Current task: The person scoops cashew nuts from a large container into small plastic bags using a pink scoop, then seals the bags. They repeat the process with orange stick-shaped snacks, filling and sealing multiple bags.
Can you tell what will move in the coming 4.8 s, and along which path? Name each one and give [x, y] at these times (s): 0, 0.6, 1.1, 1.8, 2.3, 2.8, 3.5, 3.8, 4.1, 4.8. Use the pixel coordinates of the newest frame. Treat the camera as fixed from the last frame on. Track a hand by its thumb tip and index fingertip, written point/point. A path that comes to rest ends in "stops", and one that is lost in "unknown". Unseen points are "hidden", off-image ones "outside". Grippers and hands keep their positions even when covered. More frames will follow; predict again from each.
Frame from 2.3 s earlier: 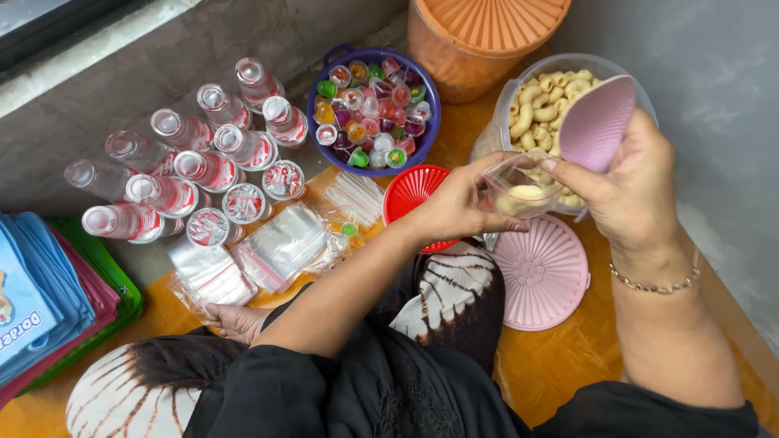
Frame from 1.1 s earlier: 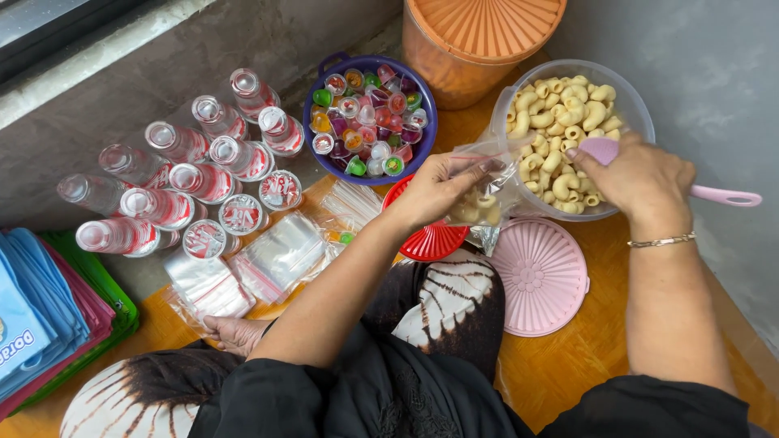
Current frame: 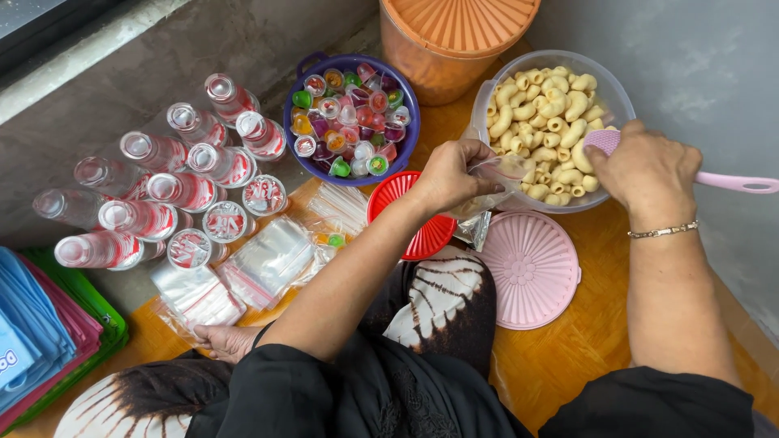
pink plastic scoop: [607, 145] [562, 165] [563, 173] [590, 173] [570, 184] [587, 207] [614, 181] [618, 170] [618, 169] [600, 182]
small clear zip bag: [493, 186] [486, 201] [486, 203] [498, 215] [494, 222] [500, 230] [528, 201] [525, 194] [524, 192] [504, 237]
cashew-shaped snack piece: hidden [546, 193] [538, 194] [546, 185] [532, 201] [527, 199] hidden hidden hidden hidden
left hand: [503, 193]/[497, 167] [500, 201]/[497, 175] [502, 201]/[498, 176] [516, 223]/[515, 192] [522, 227]/[524, 196] [522, 215]/[542, 195] [531, 235]/[527, 231] [514, 234]/[521, 211] [520, 219]/[528, 202] [529, 207]/[544, 195]
right hand: [588, 144]/[630, 147] [533, 178]/[576, 177] [540, 188]/[584, 186] [544, 193]/[628, 188] [524, 218]/[604, 198] [542, 249]/[558, 177] [579, 198]/[594, 159] [574, 181]/[599, 151] [568, 180]/[597, 151] [562, 214]/[569, 154]

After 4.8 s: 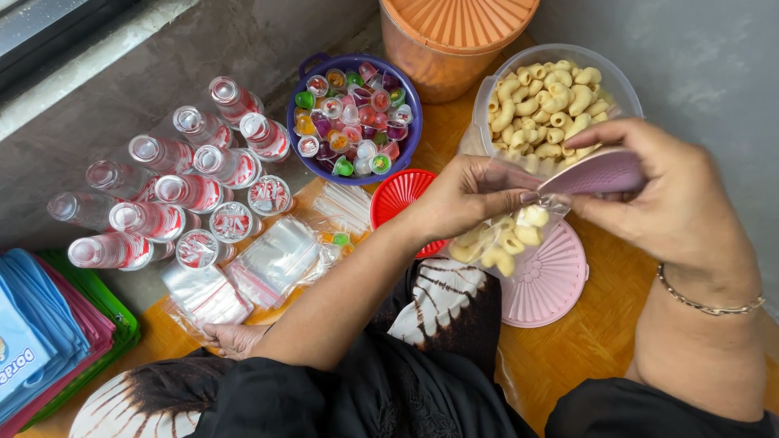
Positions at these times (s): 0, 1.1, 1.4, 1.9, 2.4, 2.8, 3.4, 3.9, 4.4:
pink plastic scoop: [601, 174] [593, 139] [636, 130] [586, 189] [544, 189] [542, 171] [595, 166] [613, 155] [625, 133]
small clear zip bag: [505, 231] [486, 203] [479, 212] [498, 210] [492, 218] [495, 224] [496, 209] [520, 188] [503, 196]
cashew-shaped snack piece: hidden hidden [592, 130] [536, 211] [503, 214] [508, 211] [510, 198] hidden hidden
left hand: [531, 200]/[546, 188] [513, 194]/[491, 182] [500, 206]/[496, 185] [509, 234]/[505, 188] [512, 245]/[500, 209] [518, 246]/[523, 209] [507, 183]/[521, 154] [511, 180]/[521, 171] [517, 211]/[525, 168]
right hand: [564, 208]/[570, 146] [557, 157]/[615, 145] [604, 144]/[615, 133] [554, 227]/[588, 207] [501, 225]/[569, 194] [507, 228]/[551, 151] [559, 221]/[564, 159] [550, 180]/[588, 149] [562, 161]/[599, 136]

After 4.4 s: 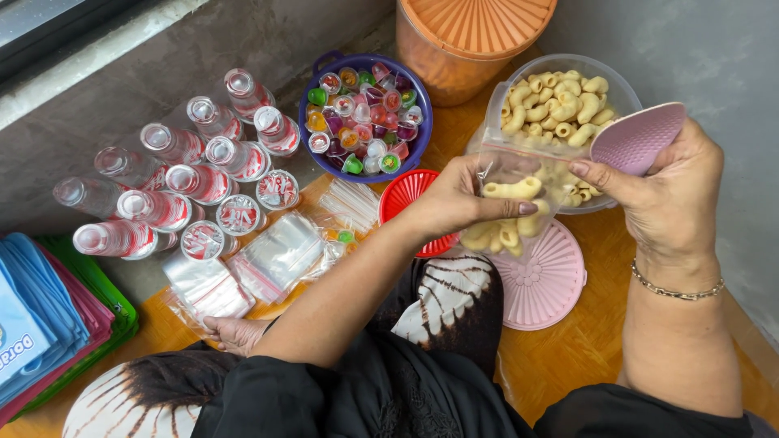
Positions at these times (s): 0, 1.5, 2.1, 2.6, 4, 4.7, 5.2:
pink plastic scoop: [635, 140] [605, 129] [646, 128] [580, 172] [586, 150] [584, 162] [581, 168]
small clear zip bag: [514, 197] [483, 203] [483, 204] [502, 205] [494, 205] [512, 194] [501, 180]
cashew-shaped snack piece: hidden hidden [626, 126] [534, 183] hidden hidden hidden
left hand: [528, 212]/[536, 171] [503, 199]/[488, 189] [510, 198]/[505, 191] [525, 218]/[514, 201] [503, 160]/[522, 166] [522, 177]/[522, 153] [491, 163]/[493, 141]
right hand: [574, 166]/[610, 142] [558, 137]/[620, 132] [608, 135]/[632, 128] [506, 198]/[584, 161] [534, 177]/[564, 126] [533, 173]/[574, 135] [532, 182]/[564, 143]

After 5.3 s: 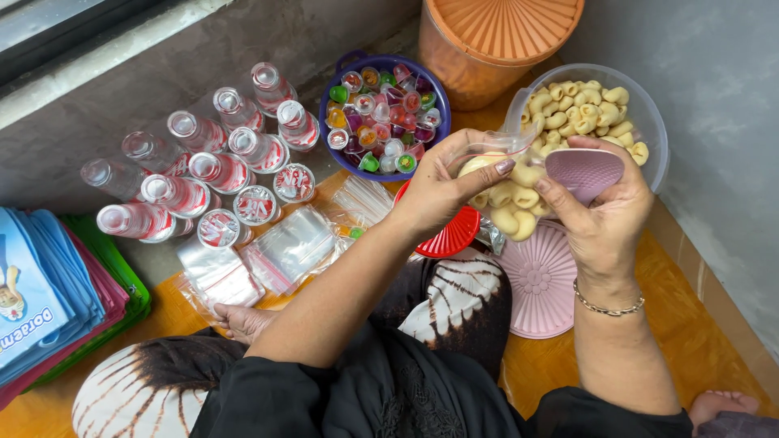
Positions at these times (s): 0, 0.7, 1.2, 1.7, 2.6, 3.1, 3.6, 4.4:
pink plastic scoop: [584, 173] [584, 189] [664, 155] [611, 140] [590, 185] [543, 176] [575, 185] [614, 198]
small clear zip bag: [509, 189] [501, 191] [480, 200] [477, 207] [497, 205] [493, 214] [495, 216] [493, 232]
cashew-shaped snack piece: hidden hidden hidden hidden [542, 192] [506, 188] [532, 192] [547, 200]
left hand: [506, 168]/[502, 152] [486, 147]/[505, 164] [496, 177]/[488, 159] [501, 188]/[487, 168] [512, 211]/[507, 172] [524, 216]/[514, 194] [523, 214]/[527, 182] [523, 232]/[538, 191]
right hand: [539, 176]/[574, 145] [535, 213]/[581, 149] [641, 148]/[680, 151] [567, 143]/[630, 140] [541, 201]/[576, 177] [504, 193]/[536, 169] [531, 204]/[555, 175] [551, 207]/[582, 184]

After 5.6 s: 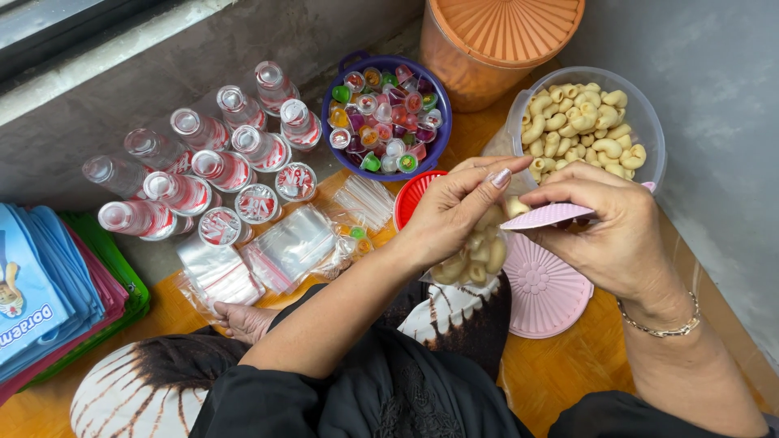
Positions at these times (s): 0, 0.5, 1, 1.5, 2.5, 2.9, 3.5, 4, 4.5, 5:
pink plastic scoop: [550, 217] [573, 223] [584, 216] [585, 220] [724, 223] [603, 284] [654, 293] [771, 179] [687, 149] [587, 135]
small clear zip bag: [475, 246] [479, 244] [498, 253] [513, 243] [480, 218] [460, 226] [437, 225] [483, 236] [462, 222] [471, 220]
round pink lid: [540, 281] [540, 281] [540, 281] [540, 281] [540, 281] [532, 280] [568, 295] [663, 161] [601, 141] [594, 141]
left hand: [502, 181]/[528, 164] [508, 185]/[527, 172] [514, 206]/[535, 195] [526, 215]/[508, 167] [469, 169]/[481, 165] [467, 175]/[465, 171] [446, 177]/[434, 186] [504, 192]/[489, 199] [480, 182]/[474, 183] [492, 177]/[480, 186]
right hand: [514, 224]/[522, 201] [529, 231]/[543, 209] [547, 229]/[543, 211] [534, 233]/[542, 212] [648, 217]/[696, 183] [577, 288]/[597, 289] [623, 305]/[640, 302] [733, 181]/[722, 176] [677, 147]/[682, 142] [552, 134]/[593, 108]

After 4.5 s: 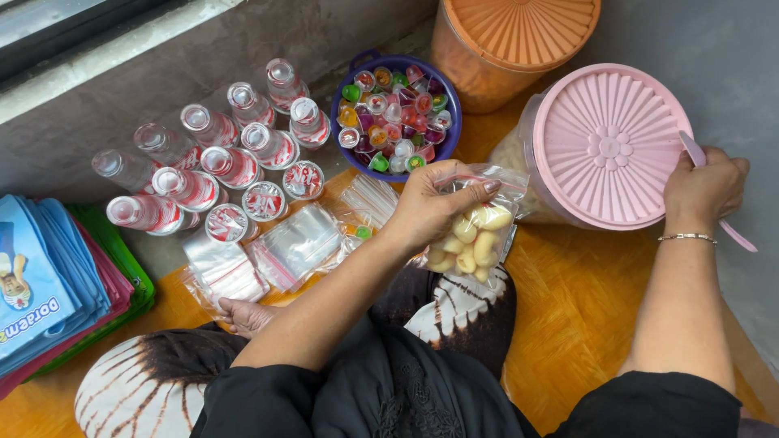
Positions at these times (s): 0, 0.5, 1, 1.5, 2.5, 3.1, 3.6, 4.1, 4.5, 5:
pink plastic scoop: [699, 158] [600, 141] [593, 142] [605, 165] stops
small clear zip bag: [475, 225] [484, 224] [485, 208] [464, 227] [335, 312] [319, 308] [297, 312] [293, 315] [301, 299] [330, 298]
round pink lid: [612, 147] [607, 147] [604, 150] [597, 153] stops
left hand: [494, 185]/[488, 187] [507, 182]/[494, 190] [497, 161]/[492, 173] [466, 183]/[469, 198] [315, 267]/[325, 263] [297, 275]/[297, 276] [288, 298]/[284, 298] [294, 311]/[288, 317] [280, 284]/[275, 292] [321, 304]/[329, 251]
right hand: [690, 155]/[694, 151] [565, 139]/[607, 114] [562, 141]/[610, 115] [551, 166]/[540, 140] [367, 267]/[375, 278] [366, 267]/[370, 258] [309, 297]/[315, 296] [288, 310]/[302, 314] [326, 289]/[350, 290] [346, 266]/[366, 272]

